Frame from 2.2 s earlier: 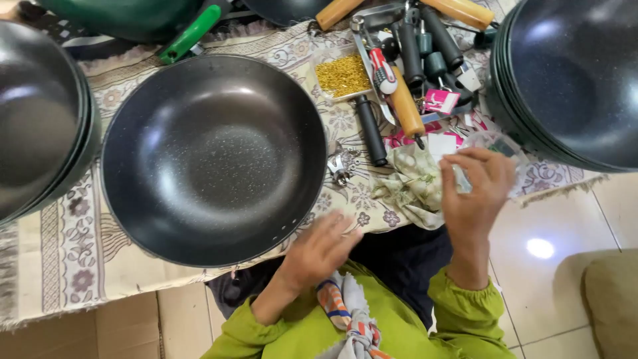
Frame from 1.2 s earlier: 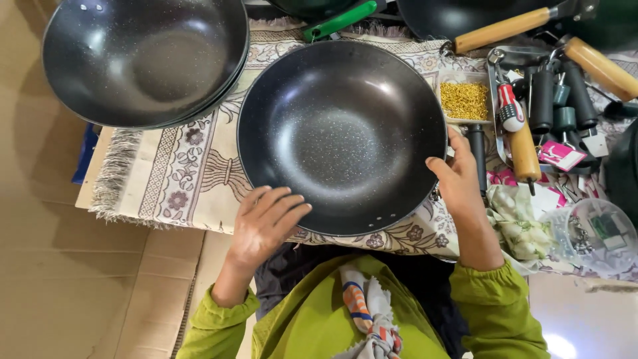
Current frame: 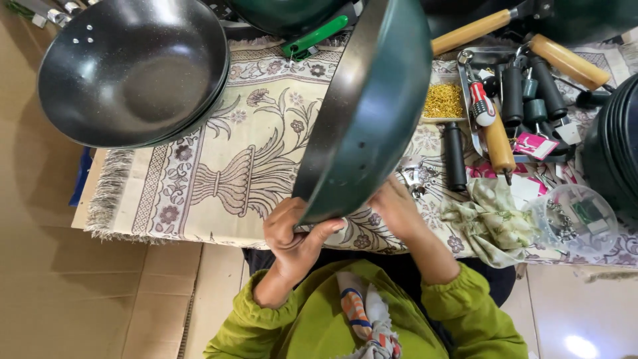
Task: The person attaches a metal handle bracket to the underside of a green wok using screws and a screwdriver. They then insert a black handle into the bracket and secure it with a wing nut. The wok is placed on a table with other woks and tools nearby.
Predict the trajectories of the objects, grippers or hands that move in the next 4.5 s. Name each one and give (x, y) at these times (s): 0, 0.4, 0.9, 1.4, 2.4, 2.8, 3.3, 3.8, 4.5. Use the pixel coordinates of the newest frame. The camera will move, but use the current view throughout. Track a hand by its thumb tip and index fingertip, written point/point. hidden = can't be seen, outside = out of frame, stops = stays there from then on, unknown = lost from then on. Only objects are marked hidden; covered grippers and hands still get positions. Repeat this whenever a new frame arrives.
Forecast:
green wok with dark interior: (364, 110) (309, 125) (287, 168) (311, 170) (321, 134) (327, 132) (327, 132) (325, 135) (320, 139)
metal handle bracket: (415, 177) (415, 177) hidden hidden (420, 180) (435, 185) (383, 215) (358, 208) (352, 209)
left hand: (340, 220)/(322, 222) (318, 272)/(275, 240) (260, 280)/(258, 245) (308, 263)/(307, 227) (344, 211)/(346, 183) (349, 208)/(360, 193) (350, 209)/(351, 190) (356, 210)/(348, 193) (348, 204)/(345, 203)
right hand: (381, 167)/(364, 160) (370, 176)/(339, 170) (411, 130)/(383, 137) (402, 107)/(390, 104) (411, 190)/(416, 176) (447, 194)/(453, 178) (384, 249)/(400, 244) (357, 245)/(363, 242) (350, 244)/(357, 237)

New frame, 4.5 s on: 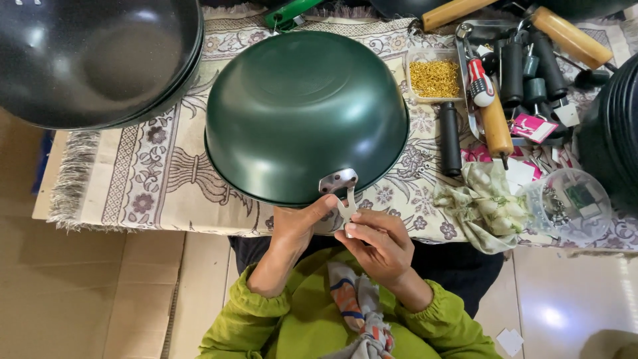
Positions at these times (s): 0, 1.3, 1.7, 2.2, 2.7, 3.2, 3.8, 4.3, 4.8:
metal handle bracket: (342, 194) (338, 212) (335, 213) (332, 213) (331, 212) stops
left hand: (337, 190)/(335, 189) (331, 204)/(321, 181) (332, 209)/(322, 192) (328, 200)/(317, 184) (328, 199)/(317, 179) (327, 197)/(315, 179) (326, 196)/(307, 167) (326, 194)/(306, 165) (326, 190)/(308, 161)
right hand: (340, 230)/(347, 224) (340, 189)/(338, 181) (343, 192)/(341, 187) (342, 192)/(339, 190) (342, 194)/(340, 189) (354, 198)/(344, 200) (436, 160)/(436, 158) (423, 152)/(427, 149) (348, 190)/(352, 186)

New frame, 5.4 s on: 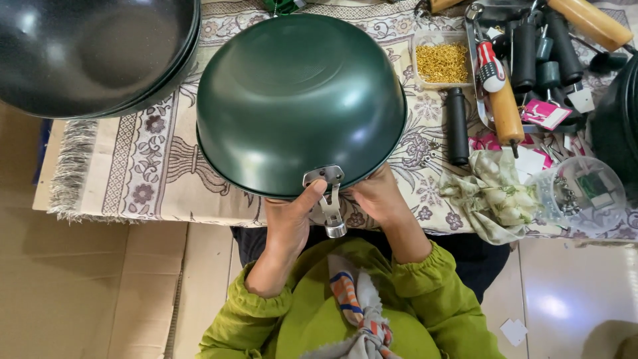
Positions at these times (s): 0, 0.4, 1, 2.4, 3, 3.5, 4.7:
metal handle bracket: (329, 197) (330, 198) (331, 199) (340, 199) stops
small metal nut: hidden hidden hidden (413, 167) (351, 178) (347, 176) (345, 175)
left hand: (326, 181)/(305, 151) (327, 183)/(307, 151) (327, 182)/(309, 154) (333, 178)/(319, 161) (338, 181)/(324, 158) (343, 182)/(327, 157) (337, 180)/(326, 163)
right hand: (334, 183)/(336, 159) (343, 179)/(343, 159) (352, 180)/(359, 158) (414, 166)/(416, 164) (357, 178)/(354, 175) (354, 175)/(350, 175) (348, 179)/(347, 176)

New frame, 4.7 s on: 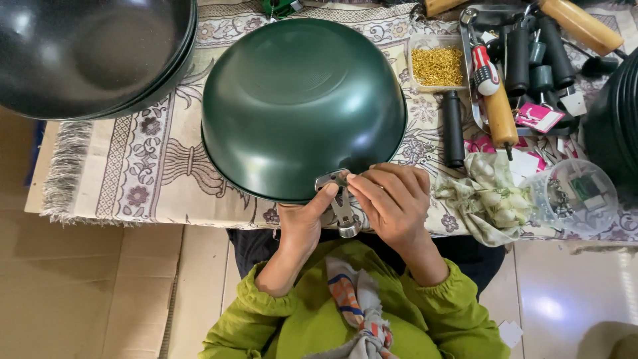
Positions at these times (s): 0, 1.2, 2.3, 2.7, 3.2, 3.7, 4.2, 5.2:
small metal nut: (346, 178) (342, 180) (344, 181) (341, 180) (343, 178) (348, 175) (336, 179) (335, 185)
left hand: (338, 183)/(327, 167) (331, 183)/(320, 163) (335, 185)/(323, 163) (329, 182)/(314, 158) (333, 183)/(316, 158) (331, 175)/(321, 157) (327, 181)/(318, 167) (331, 187)/(318, 165)
right hand: (349, 182)/(348, 179) (347, 181)/(347, 177) (344, 187)/(348, 178) (345, 192)/(352, 176) (364, 182)/(349, 181) (366, 180)/(353, 174) (350, 181)/(340, 184) (337, 188)/(337, 185)

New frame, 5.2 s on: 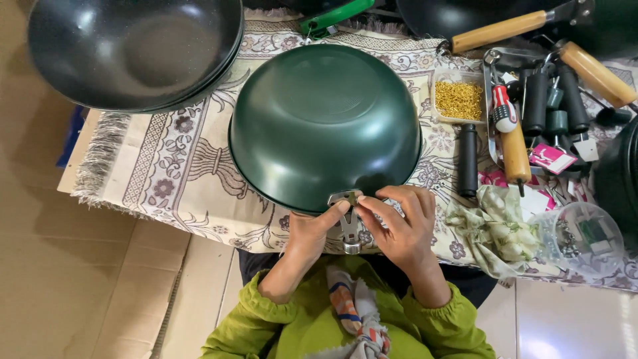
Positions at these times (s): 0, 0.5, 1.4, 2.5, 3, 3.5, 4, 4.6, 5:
metal handle bracket: (348, 218) (347, 215) (342, 209) (358, 209) (358, 213) (355, 212) (349, 215) (362, 213) (366, 212)
small metal nut: (356, 200) (351, 194) (341, 181) (376, 200) (384, 204) stops
small silver screw: hidden hidden hidden hidden hidden hidden (448, 176) (395, 201) hidden
left hand: (351, 202)/(340, 180) (342, 198)/(329, 169) (342, 190)/(329, 158) (359, 194)/(343, 163) (354, 196)/(339, 163) (351, 201)/(341, 183) (337, 202)/(329, 182) (342, 197)/(335, 175) (344, 197)/(333, 168)
right hand: (359, 204)/(360, 200) (401, 262)/(405, 244) (353, 194)/(351, 182) (369, 194)/(371, 192) (378, 199)/(381, 190) (458, 177)/(459, 174) (450, 180)/(458, 176) (393, 209)/(396, 200) (343, 196)/(349, 184)

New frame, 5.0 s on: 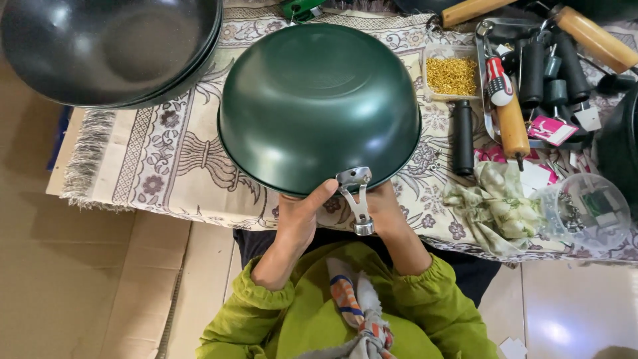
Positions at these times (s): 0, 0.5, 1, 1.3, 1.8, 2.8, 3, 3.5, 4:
metal handle bracket: (358, 197) (358, 198) (359, 199) (359, 202) (354, 201) (362, 199) (362, 202) (363, 205) (364, 210)
small metal nut: hidden hidden hidden hidden hidden (373, 193) (345, 194) stops
left hand: (334, 183)/(322, 155) (333, 184)/(321, 156) (334, 187)/(322, 158) (334, 190)/(322, 160) (328, 186)/(319, 157) (334, 186)/(321, 155) (335, 186)/(324, 155) (338, 190)/(325, 156) (345, 197)/(334, 165)
right hand: (332, 181)/(337, 169) (330, 186)/(334, 169) (327, 192)/(332, 171) (335, 209)/(340, 192) (434, 168)/(433, 164) (374, 191)/(374, 189) (347, 190)/(349, 190) stops

